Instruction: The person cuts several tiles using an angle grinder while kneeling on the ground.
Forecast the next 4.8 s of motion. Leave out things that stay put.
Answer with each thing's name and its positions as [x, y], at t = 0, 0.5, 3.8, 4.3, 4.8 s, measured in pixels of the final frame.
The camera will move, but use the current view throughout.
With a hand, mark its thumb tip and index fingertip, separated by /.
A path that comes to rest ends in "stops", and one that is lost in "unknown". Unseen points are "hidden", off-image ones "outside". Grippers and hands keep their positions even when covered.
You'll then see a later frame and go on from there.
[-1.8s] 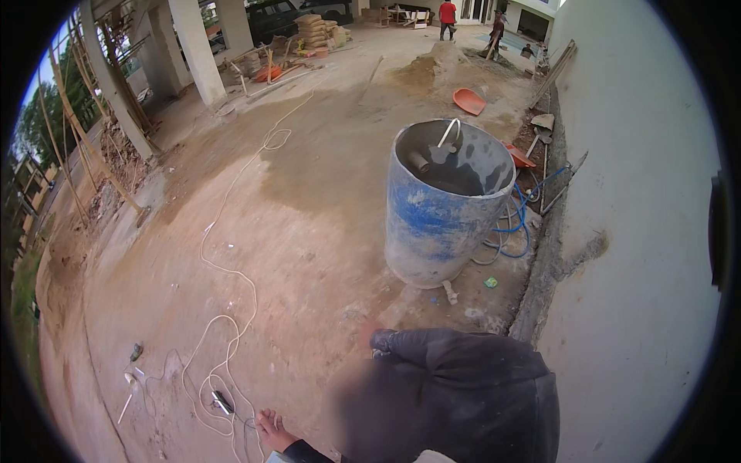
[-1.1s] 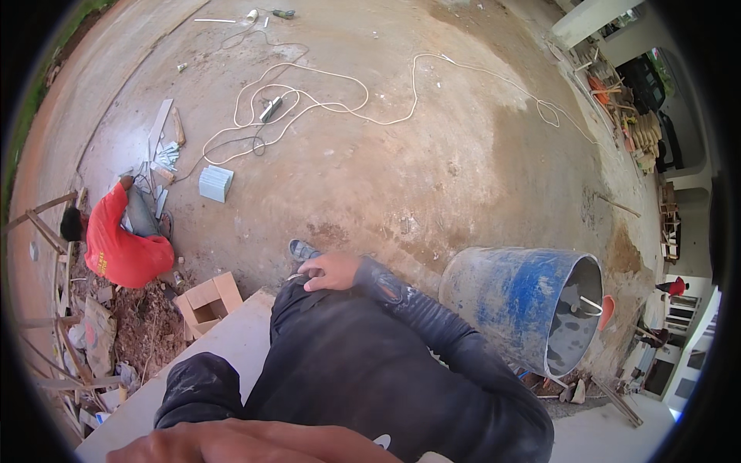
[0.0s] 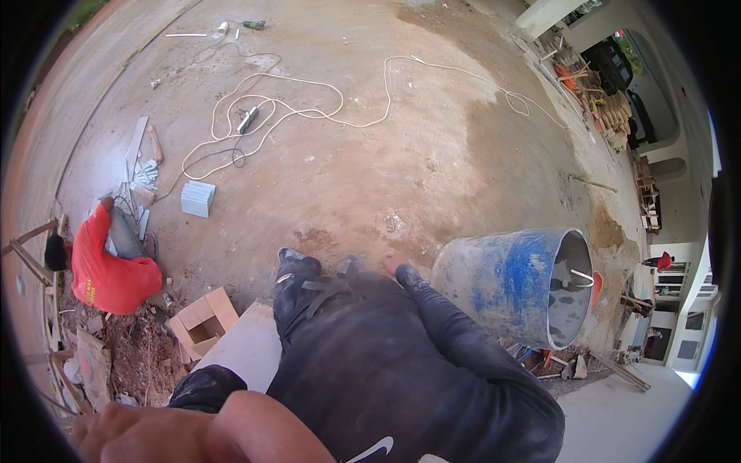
right hand: [381, 263]/[381, 262] [395, 279]/[393, 276] unknown

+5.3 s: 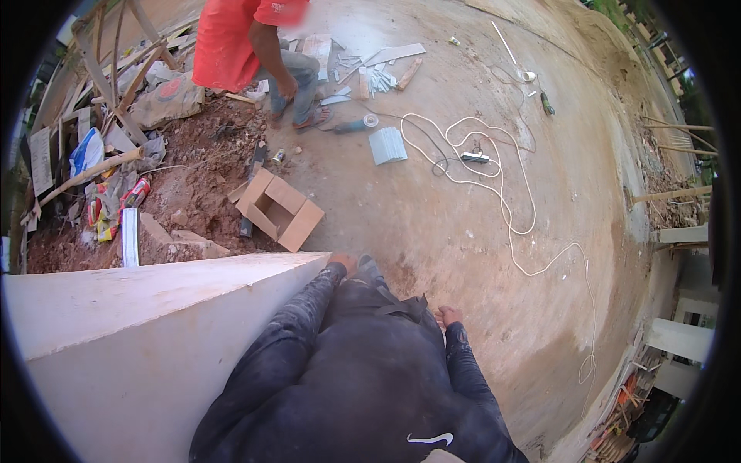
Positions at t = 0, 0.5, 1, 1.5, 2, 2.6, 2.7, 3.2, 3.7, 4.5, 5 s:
teal angle grinder: [354, 125] [354, 125] [354, 125] [354, 125] [354, 125] [354, 125] [354, 125] [360, 125] [362, 125] [367, 123] [370, 118]
pale blue-green rectangular tile: hidden hidden hidden [308, 75] [308, 75] [308, 75] [308, 75] [314, 77] [317, 72] [376, 82] [369, 80]
left hand: [360, 259]/[351, 261] [347, 258]/[345, 264] [330, 231]/[327, 238] outside outside [274, 91]/[259, 95] [282, 84]/[272, 88] [302, 87]/[304, 69] [307, 83]/[308, 68] [368, 89]/[368, 74] [342, 109]/[343, 104]
right hand: [441, 308]/[438, 308] [439, 267]/[439, 269] [438, 246]/[438, 249] [410, 214]/[411, 220] [351, 138]/[365, 144] [350, 120]/[357, 129] [345, 117]/[350, 125] [346, 128]/[353, 144] [346, 128]/[355, 139] [352, 132]/[364, 139] [358, 126]/[367, 132]

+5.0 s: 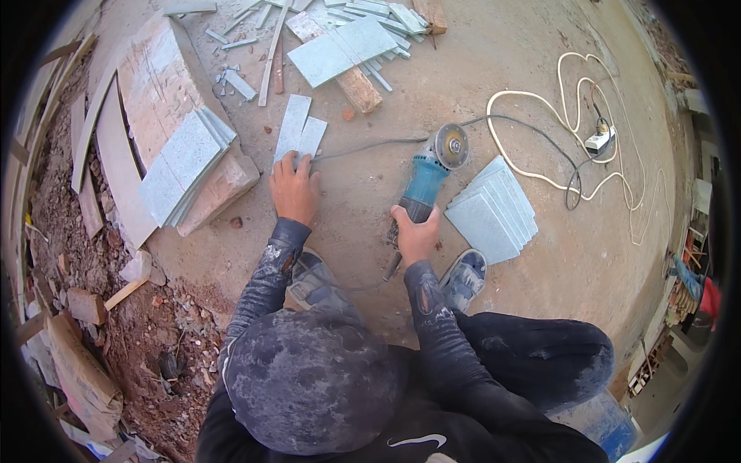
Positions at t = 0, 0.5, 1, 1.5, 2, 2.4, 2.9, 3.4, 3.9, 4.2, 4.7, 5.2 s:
teal angle grinder: [426, 182] [409, 121] [330, 159] [393, 75] outside [477, 4] [472, 35] [448, 42] [386, 44] [332, 43] [323, 45] [323, 44]
left hand: [316, 175]/[308, 160] [374, 169]/[394, 170] [344, 161]/[353, 162] [410, 82]/[386, 69] [440, 72]/[402, 8] [452, 97]/[429, 89] [449, 111]/[437, 123] [443, 118]/[422, 99] [293, 73]/[283, 87] [283, 77]/[284, 85] [292, 74]/[289, 80] [296, 72]/[291, 82]
right hand: [396, 207]/[420, 202] [391, 163]/[412, 150] [492, 126]/[497, 92] [376, 147]/[402, 88] [413, 5]/outside [451, 18]/[440, 15] [445, 56]/[448, 52] [423, 68]/[427, 59] [378, 81]/[387, 65] [335, 88]/[354, 68] [319, 86]/[340, 63] [319, 86]/[341, 63]

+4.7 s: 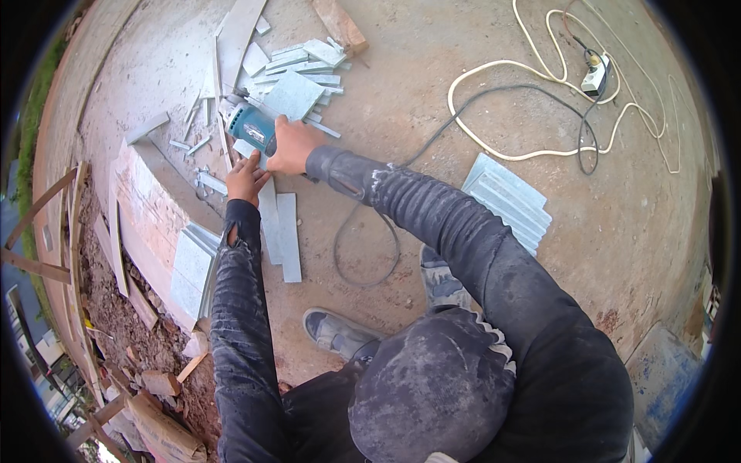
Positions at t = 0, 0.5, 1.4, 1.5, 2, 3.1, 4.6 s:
teal angle grinder: [255, 127] [256, 126] [256, 128] [255, 127] [261, 130] [281, 144] [304, 161]
right hand: [273, 162]/[286, 127] [274, 162]/[288, 127] [274, 161]/[289, 127] [274, 161]/[289, 127] [279, 163]/[293, 129] [302, 179]/[314, 145] [329, 195]/[339, 163]

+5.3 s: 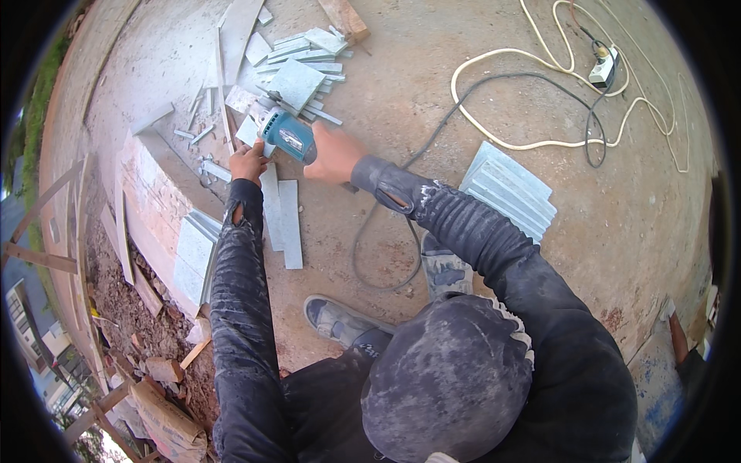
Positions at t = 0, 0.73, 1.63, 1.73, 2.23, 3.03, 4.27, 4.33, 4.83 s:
teal angle grinder: [288, 134] [264, 116] [257, 113] [257, 113] [259, 113] [263, 116] [269, 121] stops
right hand: [312, 166]/[321, 135] [283, 154]/[298, 121] [271, 148]/[293, 114] [272, 148]/[294, 114] [275, 150]/[296, 115] [279, 153]/[299, 117] [288, 157]/[305, 122] [290, 157]/[306, 123] [295, 158]/[309, 124]

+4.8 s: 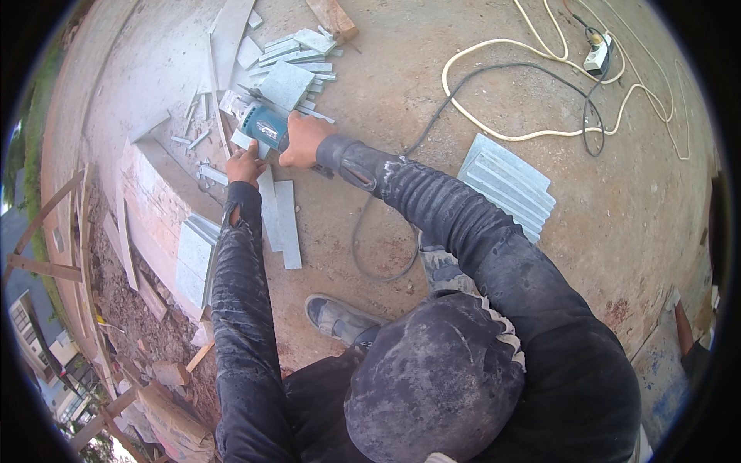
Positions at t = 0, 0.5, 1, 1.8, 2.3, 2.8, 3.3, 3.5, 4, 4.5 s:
teal angle grinder: [266, 126] [268, 127] [273, 130] [277, 131] [280, 132] [284, 134] [305, 137] [304, 132] [327, 105] [271, 113]
pale blue-green rectangular tile: [274, 101] [275, 100] [275, 101] [275, 101] [275, 101] [275, 101] [277, 107] [279, 104] [280, 97] [295, 88]
left hand: [253, 138]/[256, 150] [252, 139]/[256, 149] [252, 139]/[256, 149] [253, 139]/[256, 149] [253, 139]/[256, 148] [256, 141]/[256, 149] [263, 138]/[266, 144] [265, 133]/[270, 140] [269, 125]/[272, 136] [264, 133]/[267, 133]

